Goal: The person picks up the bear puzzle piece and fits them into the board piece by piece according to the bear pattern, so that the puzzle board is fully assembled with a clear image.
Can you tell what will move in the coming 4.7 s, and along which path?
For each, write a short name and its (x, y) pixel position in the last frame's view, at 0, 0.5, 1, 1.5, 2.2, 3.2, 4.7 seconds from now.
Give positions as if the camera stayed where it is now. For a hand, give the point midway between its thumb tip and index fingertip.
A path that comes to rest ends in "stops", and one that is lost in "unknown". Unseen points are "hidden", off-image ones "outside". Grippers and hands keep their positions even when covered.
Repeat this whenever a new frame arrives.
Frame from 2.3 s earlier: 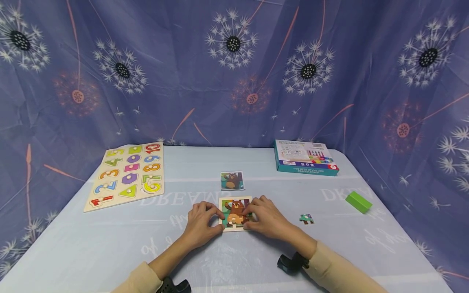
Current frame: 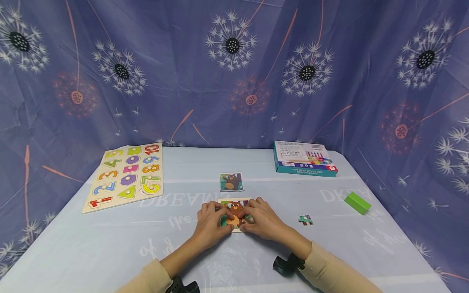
teal green puzzle piece: (306, 220) (306, 220) (306, 220) (306, 220) (306, 220) (306, 219) (283, 215)
right hand: (240, 226) (240, 227) (240, 227) (240, 226) (261, 218) (309, 223) (288, 220)

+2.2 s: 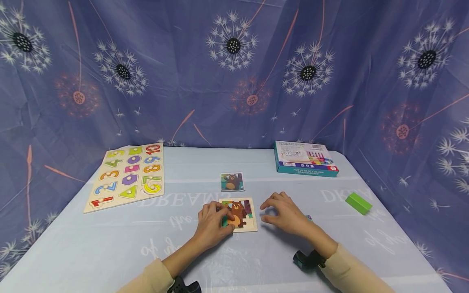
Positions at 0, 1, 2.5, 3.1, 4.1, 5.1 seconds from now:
teal green puzzle piece: (309, 218) (307, 219) (284, 215) (255, 217) (251, 219) (251, 221)
right hand: (262, 218) (310, 224) (289, 220) (263, 222) (256, 228) (253, 225)

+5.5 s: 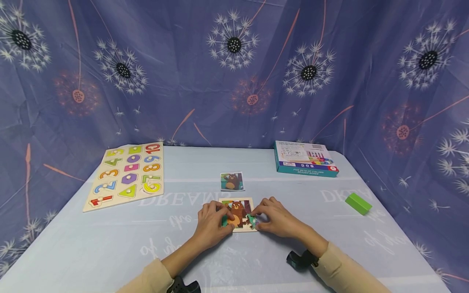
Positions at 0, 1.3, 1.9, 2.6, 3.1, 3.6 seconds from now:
left hand: (233, 225) (233, 226) (233, 225) (244, 225) (244, 226) unknown

